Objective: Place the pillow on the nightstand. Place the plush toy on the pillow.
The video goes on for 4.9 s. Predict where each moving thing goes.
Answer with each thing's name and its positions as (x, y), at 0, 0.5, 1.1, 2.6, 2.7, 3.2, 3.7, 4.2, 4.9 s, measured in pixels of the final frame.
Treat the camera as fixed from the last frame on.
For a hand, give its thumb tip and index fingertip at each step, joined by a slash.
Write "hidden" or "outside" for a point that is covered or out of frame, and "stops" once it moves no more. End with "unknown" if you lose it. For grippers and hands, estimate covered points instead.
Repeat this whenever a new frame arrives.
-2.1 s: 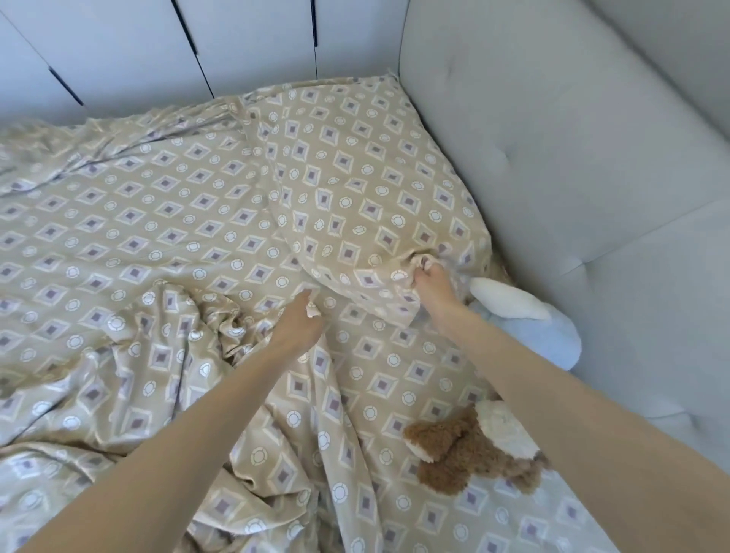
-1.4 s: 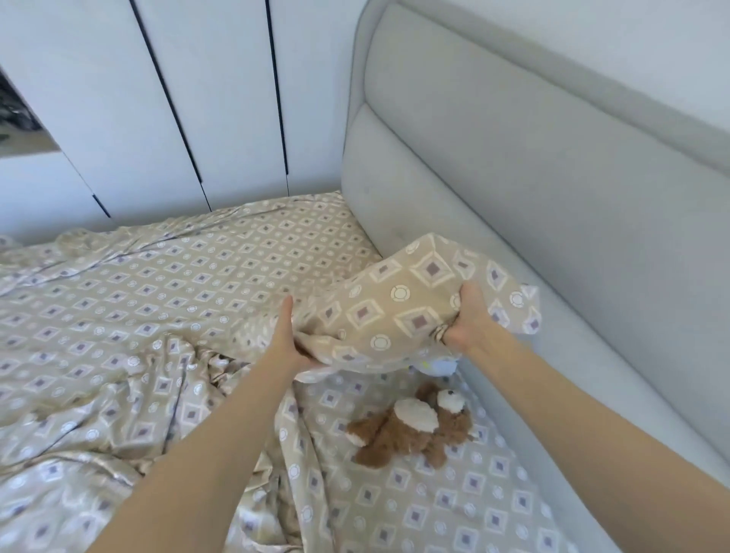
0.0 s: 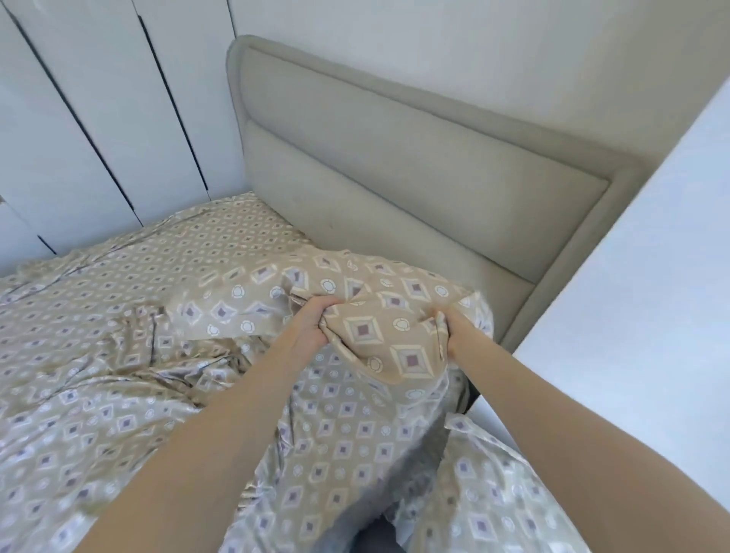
beige patterned pillow: (348, 314) (444, 428) outside outside stops
left hand: (346, 306)/(352, 304) (470, 446)/(488, 456) outside outside outside outside/(458, 512) outside unknown
right hand: (426, 313)/(427, 318) (577, 471)/(570, 466) outside outside outside outside/(587, 550) outside outside outside

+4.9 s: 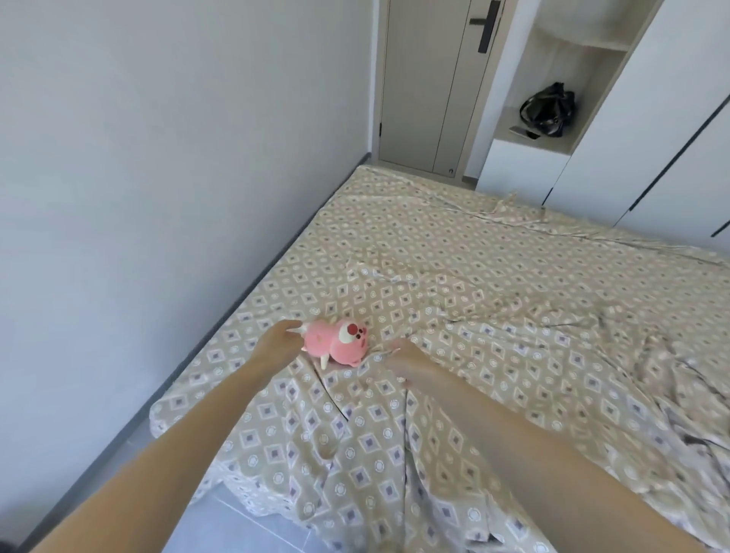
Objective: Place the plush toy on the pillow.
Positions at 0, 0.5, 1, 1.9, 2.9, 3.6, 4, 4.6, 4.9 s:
pink plush bear: (335, 342) (335, 342) (335, 340) (450, 313) outside outside outside outside outside
left hand: (300, 338)/(302, 322) (300, 309)/(302, 303) (316, 322)/(304, 321) (413, 303)/(418, 272) outside outside outside outside outside
right hand: (393, 364)/(386, 355) (357, 327)/(364, 316) (342, 331)/(366, 325) (456, 305)/(494, 311) outside outside outside outside outside

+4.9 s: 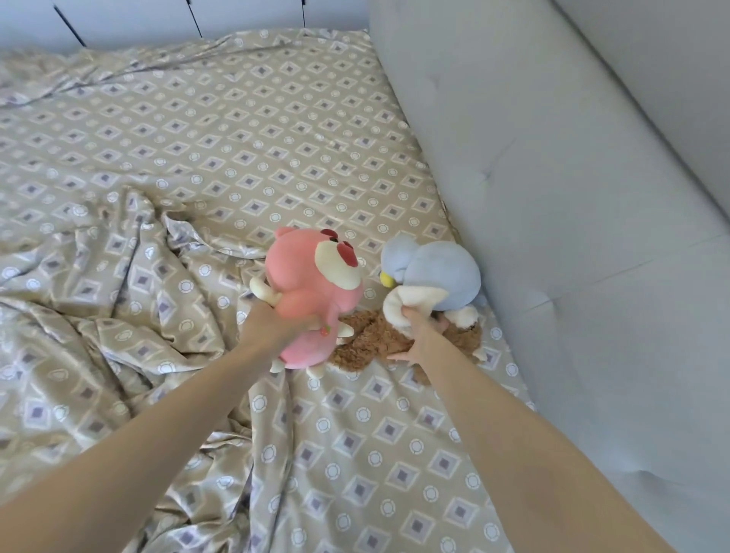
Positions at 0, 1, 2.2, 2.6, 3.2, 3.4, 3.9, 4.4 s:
pink plush bear: (310, 294) (258, 338) hidden hidden hidden outside hidden hidden
brown plush toy: (399, 342) (421, 346) hidden hidden hidden outside outside outside
left hand: (327, 320)/(291, 318) (292, 363)/(245, 346) unknown
right hand: (398, 306)/(424, 316) (438, 327)/(436, 342) unknown

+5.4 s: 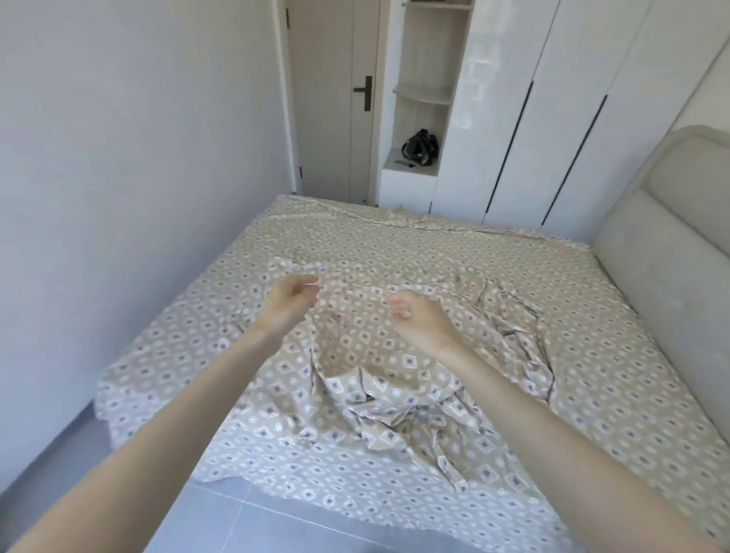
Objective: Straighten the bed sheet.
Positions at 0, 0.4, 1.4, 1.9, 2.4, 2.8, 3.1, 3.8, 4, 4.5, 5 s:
left hand: (314, 287)/(318, 280) (154, 237)/(161, 231) (6, 153)/(21, 152) (96, 137)/(108, 138) (202, 109)/(210, 110) (255, 116)/(262, 118) (282, 107)/(288, 110) (327, 117)/(332, 121) (337, 117)/(341, 120) (349, 125)/(353, 128) (371, 133)/(373, 137)
right hand: (393, 311)/(384, 298) (233, 243)/(223, 235) (78, 182)/(79, 178) (144, 168)/(150, 166) (221, 138)/(227, 138) (264, 134)/(270, 134) (289, 125)/(295, 125) (324, 135)/(330, 136) (330, 134)/(336, 136) (337, 137)/(344, 141) (352, 146)/(357, 151)

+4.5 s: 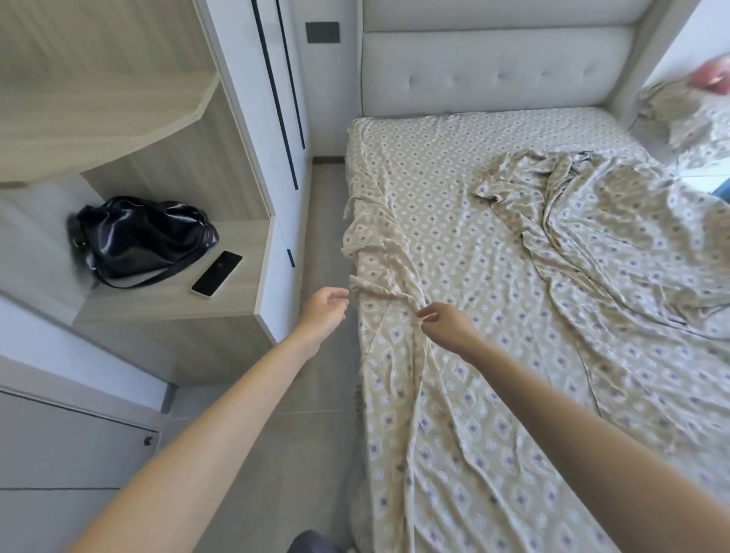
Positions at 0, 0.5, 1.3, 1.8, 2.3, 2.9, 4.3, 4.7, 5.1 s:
beige patterned bed sheet: (502, 279) (502, 279) (502, 279) (502, 279) (465, 303) (437, 297) (410, 320) (406, 332) (484, 324)
left hand: (342, 299)/(347, 291) (317, 257)/(329, 256) (362, 246)/(369, 247) (373, 285)/(387, 273) (371, 289)/(374, 290) (341, 298)/(347, 298) (312, 321)/(326, 325) (318, 328)/(335, 334) (342, 332)/(355, 337)
right hand: (430, 326)/(418, 312) (375, 310)/(375, 301) (387, 300)/(389, 301) (375, 331)/(387, 335) (376, 341)/(375, 341) (337, 337)/(349, 351) (324, 381)/(332, 387) (335, 385)/(349, 393) (333, 390)/(341, 386)

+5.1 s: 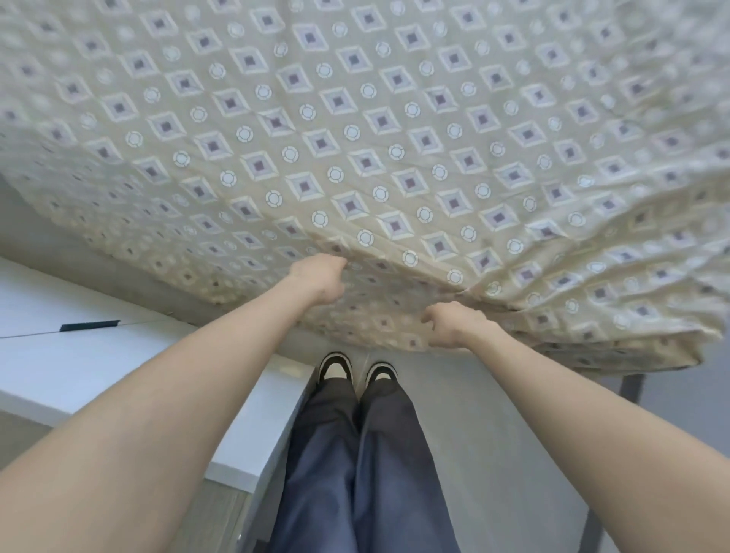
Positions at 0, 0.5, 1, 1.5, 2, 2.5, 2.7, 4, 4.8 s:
beige patterned bed sheet: (354, 148) (354, 148) (354, 148) (485, 155) (477, 186) (508, 172) (524, 165) (480, 180) outside
left hand: (337, 280)/(346, 260) (525, 217)/(531, 200) outside/(728, 310) (658, 368)/(630, 361) (624, 340)/(607, 340) (678, 370)/(677, 369) (700, 391)/(699, 392) (668, 373)/(655, 357) unknown
right hand: (437, 334)/(420, 315) (644, 368)/(613, 341) outside outside (712, 362)/(708, 362) outside outside outside unknown

